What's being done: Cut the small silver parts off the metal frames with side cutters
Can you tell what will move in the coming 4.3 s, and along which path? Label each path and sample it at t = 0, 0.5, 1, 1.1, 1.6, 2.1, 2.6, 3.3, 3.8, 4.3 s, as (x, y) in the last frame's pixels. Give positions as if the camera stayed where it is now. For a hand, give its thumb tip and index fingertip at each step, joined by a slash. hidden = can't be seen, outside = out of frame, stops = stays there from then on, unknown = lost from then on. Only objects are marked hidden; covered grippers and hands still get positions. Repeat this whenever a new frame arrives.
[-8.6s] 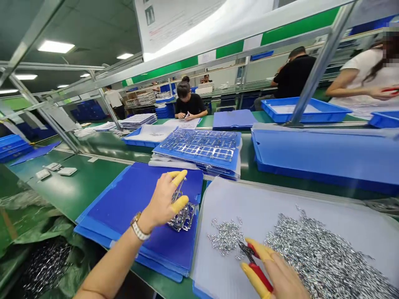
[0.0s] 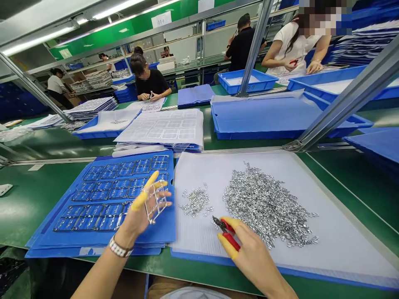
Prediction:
red-handled side cutters: (226, 233) (213, 213) (202, 198) (207, 194) (210, 188) (221, 195) (196, 198) (192, 199) (199, 200) (201, 193)
metal frame with silver parts: (155, 202) (188, 192) (187, 199) (191, 202) (196, 192) (193, 189) (186, 193) (183, 194) (186, 194) (188, 194)
left hand: (150, 190)/(159, 174) (181, 176)/(194, 171) (179, 175)/(198, 176) (185, 177)/(203, 179) (179, 180)/(196, 174) (176, 175)/(197, 174) (180, 175)/(194, 172) (184, 181)/(190, 173) (183, 181)/(192, 175) (182, 179)/(195, 177)
right hand: (222, 232)/(219, 219) (211, 212)/(208, 199) (204, 198)/(200, 185) (205, 196)/(201, 184) (205, 190)/(203, 185) (215, 194)/(214, 183) (198, 198)/(195, 185) (194, 200)/(194, 193) (199, 200)/(199, 191) (200, 194)/(202, 188)

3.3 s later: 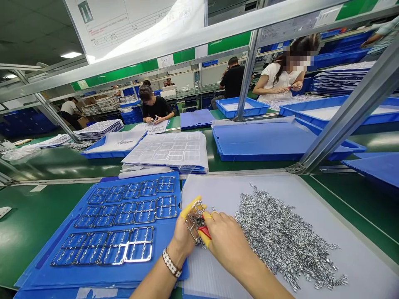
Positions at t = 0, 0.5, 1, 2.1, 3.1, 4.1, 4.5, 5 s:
red-handled side cutters: (203, 227) (211, 228) (211, 220) (219, 227) (206, 238) (220, 218) (206, 239) (207, 227)
metal frame with silver parts: (196, 222) (197, 221) (198, 222) (196, 220) (193, 220) (201, 218) (199, 213) (196, 223)
left hand: (194, 206)/(199, 197) (193, 206)/(200, 199) (192, 204)/(204, 202) (186, 201)/(200, 200) (181, 201)/(195, 200) (199, 217)/(199, 203) (183, 202)/(192, 193) (185, 201)/(196, 196)
right hand: (205, 228)/(204, 219) (210, 228)/(210, 218) (211, 221)/(212, 214) (219, 227)/(220, 220) (207, 236)/(208, 230) (209, 218)/(209, 218) (209, 232)/(198, 226) (207, 228)/(206, 219)

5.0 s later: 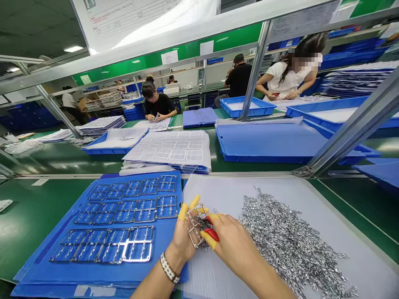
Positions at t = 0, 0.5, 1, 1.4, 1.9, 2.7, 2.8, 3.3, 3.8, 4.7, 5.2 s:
red-handled side cutters: (209, 230) (207, 230) (216, 227) (215, 224) (221, 234) (217, 237) (214, 242) (208, 242) (233, 246) (232, 252) (231, 250)
metal frame with silver parts: (198, 225) (198, 224) (200, 226) (201, 229) (199, 226) (195, 223) (195, 223) (195, 223) (189, 233) (166, 243) (166, 243)
left hand: (187, 202)/(198, 197) (191, 206)/(199, 198) (191, 207)/(206, 204) (194, 208)/(208, 206) (187, 203)/(205, 205) (184, 204)/(199, 202) (183, 205)/(199, 202) (183, 205)/(197, 202) (201, 228)/(204, 211) (176, 217)/(180, 195) (187, 204)/(187, 202)
right hand: (209, 231)/(208, 222) (206, 232)/(207, 225) (216, 227)/(217, 221) (215, 226)/(218, 221) (221, 235)/(224, 232) (218, 236)/(219, 232) (215, 239)/(216, 234) (208, 241)/(209, 234) (232, 245)/(225, 227) (227, 253)/(222, 230) (229, 251)/(222, 232)

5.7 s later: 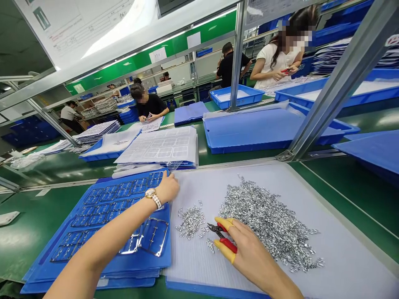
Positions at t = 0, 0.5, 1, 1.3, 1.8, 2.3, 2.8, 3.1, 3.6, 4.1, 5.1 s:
red-handled side cutters: (223, 238) (233, 262) (233, 280) (240, 263) (192, 223) (182, 223) (182, 224) (187, 219) (185, 212) (199, 216) (196, 219)
metal frame with silver parts: (151, 202) (151, 202) (155, 202) (149, 191) (172, 204) (170, 206) (172, 208) (173, 210) stops
left hand: (176, 189)/(177, 192) (167, 190)/(170, 183) (161, 212)/(163, 190) (151, 192)/(153, 172) (166, 187)/(184, 184) (166, 187)/(185, 186) (169, 189)/(187, 188) (170, 190)/(189, 191) (172, 191)/(191, 196) (171, 191)/(195, 198) (170, 191)/(192, 197)
right hand: (220, 237)/(214, 220) (227, 259)/(220, 235) (227, 280)/(221, 246) (236, 262)/(230, 235) (197, 222)/(189, 204) (185, 219)/(179, 203) (190, 219)/(183, 211) (187, 217)/(186, 206) (193, 209)/(187, 202) (201, 213)/(200, 203) (202, 215)/(198, 207)

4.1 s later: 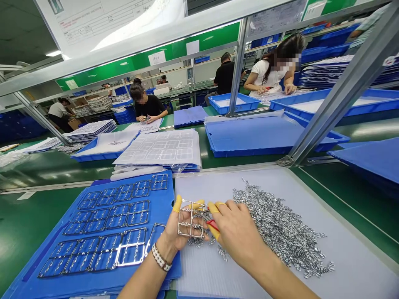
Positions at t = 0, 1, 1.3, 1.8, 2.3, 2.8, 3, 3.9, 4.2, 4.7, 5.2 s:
red-handled side cutters: (211, 223) (209, 226) (206, 233) (213, 223) (198, 220) (196, 222) (195, 222) (202, 213) (201, 212) (207, 220) (205, 220)
metal frame with silver parts: (191, 219) (189, 218) (189, 218) (188, 217) stops
left hand: (180, 196)/(205, 203) (179, 195)/(202, 201) (179, 195)/(201, 201) (179, 198)/(194, 195) unknown
right hand: (214, 219)/(211, 208) (216, 221)/(210, 212) (212, 231)/(209, 226) (208, 223)/(206, 214) (200, 216)/(193, 207) (195, 225)/(194, 210) (193, 223)/(193, 208) (202, 213)/(204, 205) (200, 213)/(203, 206) (208, 220)/(211, 214) (207, 220)/(208, 213)

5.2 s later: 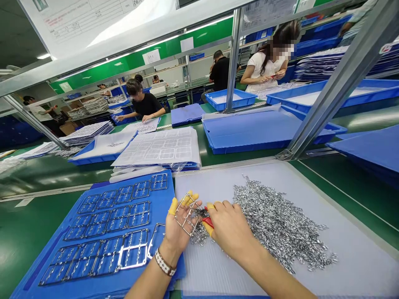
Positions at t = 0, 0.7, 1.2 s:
red-handled side cutters: (206, 218) (200, 228) (200, 228)
right hand: (208, 218)/(209, 211) (203, 227)/(202, 219) (201, 226)/(200, 215)

